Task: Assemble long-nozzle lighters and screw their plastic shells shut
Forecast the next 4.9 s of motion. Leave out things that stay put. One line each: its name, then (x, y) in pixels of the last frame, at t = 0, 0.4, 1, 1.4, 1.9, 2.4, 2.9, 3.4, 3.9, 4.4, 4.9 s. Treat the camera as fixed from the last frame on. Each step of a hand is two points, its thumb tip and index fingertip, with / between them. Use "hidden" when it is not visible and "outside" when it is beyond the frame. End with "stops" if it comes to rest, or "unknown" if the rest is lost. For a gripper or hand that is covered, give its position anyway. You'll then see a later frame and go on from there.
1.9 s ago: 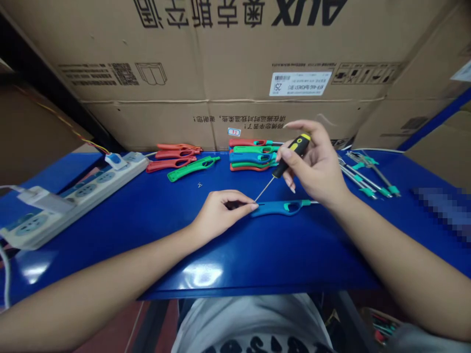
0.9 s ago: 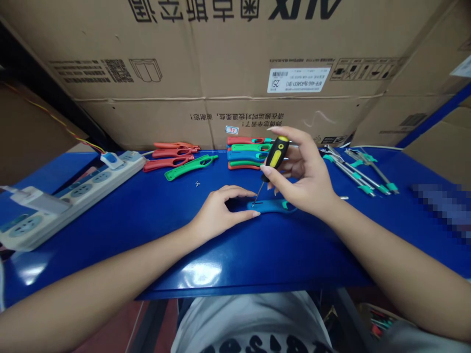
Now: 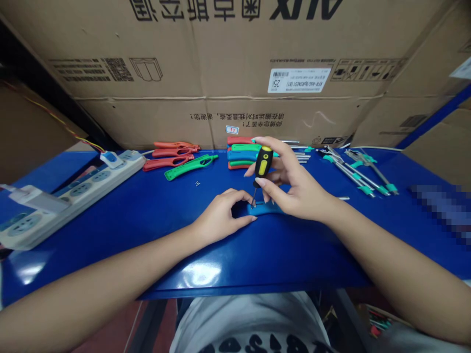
black and yellow screwdriver: (261, 171) (263, 173) (250, 167) (260, 160) (254, 165) (254, 175) (251, 175) (261, 173) (255, 179) (254, 173) (254, 179)
left hand: (254, 217)/(255, 207) (255, 217)/(254, 208) (254, 219)/(255, 206) (256, 221)/(263, 202) (256, 225)/(262, 208) (256, 224)/(262, 209) (257, 224)/(256, 217) stops
right hand: (258, 186)/(254, 141) (254, 190)/(252, 147) (248, 168)/(231, 148) (267, 155)/(252, 134) (252, 169)/(243, 149) (240, 179)/(238, 159) (255, 160)/(234, 148) (251, 174)/(248, 158) (252, 176)/(239, 157) (263, 160)/(239, 146) (254, 176)/(240, 158)

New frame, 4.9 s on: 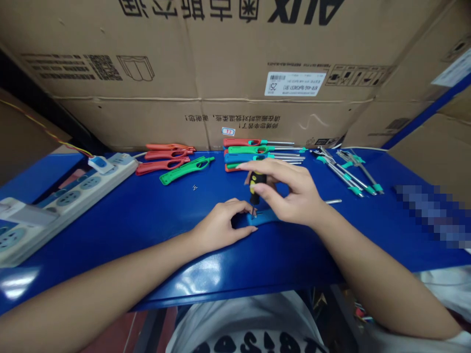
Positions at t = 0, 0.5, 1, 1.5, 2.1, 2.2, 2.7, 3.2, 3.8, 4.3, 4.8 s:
black and yellow screwdriver: (256, 189) (267, 190) (257, 193) (256, 191) (265, 193) (261, 187) (261, 182) (259, 188) (264, 197) (264, 196) (265, 191)
blue long-nozzle lighter: (275, 215) (275, 217) (272, 216) (276, 215) (277, 216) (278, 214) (277, 215) (277, 215) (263, 219) (261, 220) (273, 213)
right hand: (256, 186)/(242, 168) (247, 198)/(248, 181) (256, 193)/(241, 174) (260, 180)/(241, 168) (256, 189)/(250, 176) (265, 173)/(243, 166) (260, 171)/(243, 159) (252, 185)/(245, 173) (244, 207)/(243, 185) (250, 203)/(243, 180) (256, 191)/(250, 178)

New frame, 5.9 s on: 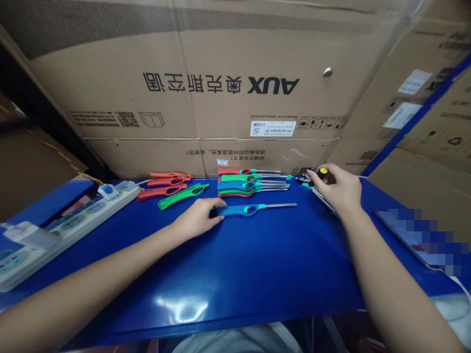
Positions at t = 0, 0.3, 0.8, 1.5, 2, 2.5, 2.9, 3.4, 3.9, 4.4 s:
black and yellow screwdriver: (323, 175) (318, 180) (307, 193) (307, 191) (300, 193) stops
blue long-nozzle lighter: (249, 210) (248, 201) stops
green lighter shell half: (182, 194) (182, 194) (182, 194) (182, 194) (187, 192) (183, 193) (190, 182) (236, 219) (252, 224) (248, 243)
green lighter shell half: (183, 197) (183, 197) (183, 197) (183, 197) (188, 195) (184, 196) (191, 186) (236, 224) (228, 227) (241, 224)
left hand: (223, 216)/(227, 209) (227, 208)/(228, 201) (227, 206)/(229, 199) (227, 207)/(225, 199) (186, 197)/(183, 189) (177, 199)/(179, 195) (183, 192)/(182, 187) (229, 227)/(233, 221) (221, 234)/(229, 219) (231, 234)/(233, 223)
right hand: (310, 173)/(316, 174) (307, 178)/(311, 178) (300, 199)/(300, 192) (299, 196)/(302, 191) (303, 184)/(303, 185) (294, 185)/(290, 184) (288, 184)/(284, 185) (253, 219)/(249, 218) (263, 216)/(269, 221) (259, 238)/(279, 236)

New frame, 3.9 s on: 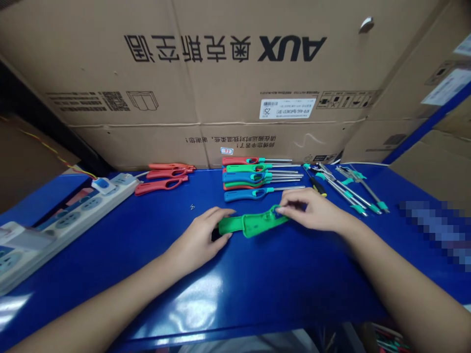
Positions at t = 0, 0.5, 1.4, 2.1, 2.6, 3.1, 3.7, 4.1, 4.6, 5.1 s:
green lighter shell half: (265, 223) (260, 242) (260, 237) (258, 236) (257, 236) (240, 235) stops
green lighter shell half: (237, 225) (251, 221) (240, 216) stops
metal nozzle tube with wires: hidden hidden hidden (348, 180) (354, 170) (312, 172) (271, 211) (272, 231) stops
left hand: (228, 233)/(238, 216) (241, 233)/(242, 220) (243, 247)/(247, 236) (244, 243)/(251, 234) (241, 244)/(246, 236) (225, 242)/(226, 235) (234, 229)/(238, 209) (233, 222)/(238, 220) (234, 232)/(241, 229) (235, 233)/(240, 233)
right hand: (277, 213)/(283, 217) (271, 237)/(294, 234) (278, 203)/(279, 203) (335, 191)/(337, 189) (347, 171)/(351, 170) (308, 176)/(312, 174) (269, 216)/(271, 215) (274, 232)/(271, 233) (276, 233)/(276, 233) (274, 229)/(280, 237)

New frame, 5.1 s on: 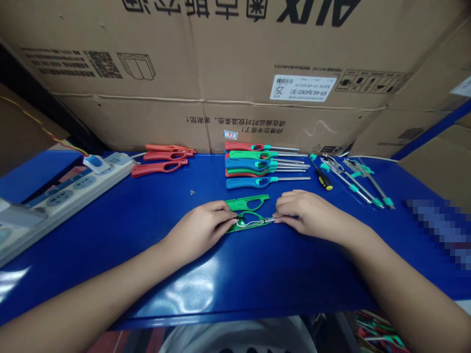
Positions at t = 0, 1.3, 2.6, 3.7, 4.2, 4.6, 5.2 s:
left hand: (237, 221)/(241, 220) (234, 223)/(238, 221) (234, 220)/(233, 222) (232, 223)/(231, 223) (233, 232)/(237, 218) (241, 239)/(246, 225) (242, 240)/(252, 223)
right hand: (276, 219)/(282, 227) (260, 227)/(256, 224) (259, 227)/(263, 226) (259, 227)/(262, 225) (260, 231)/(265, 228) (258, 223)/(256, 223) (260, 226)/(254, 223)

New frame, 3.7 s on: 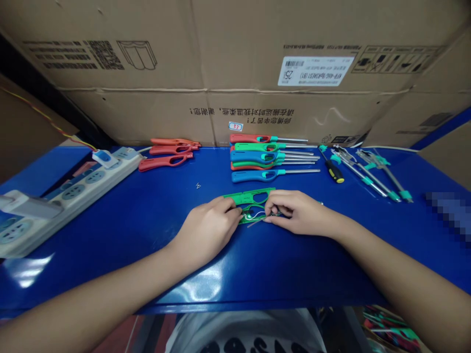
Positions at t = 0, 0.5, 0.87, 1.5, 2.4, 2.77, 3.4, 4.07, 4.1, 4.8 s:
left hand: (239, 216)/(237, 217) (240, 225)/(243, 211) (248, 231)/(253, 218) (249, 233)/(259, 217) (242, 230)/(246, 217) (244, 231)/(256, 224) (245, 230)/(255, 225) (242, 232)/(263, 220) (241, 233)/(262, 221) (241, 233)/(257, 223)

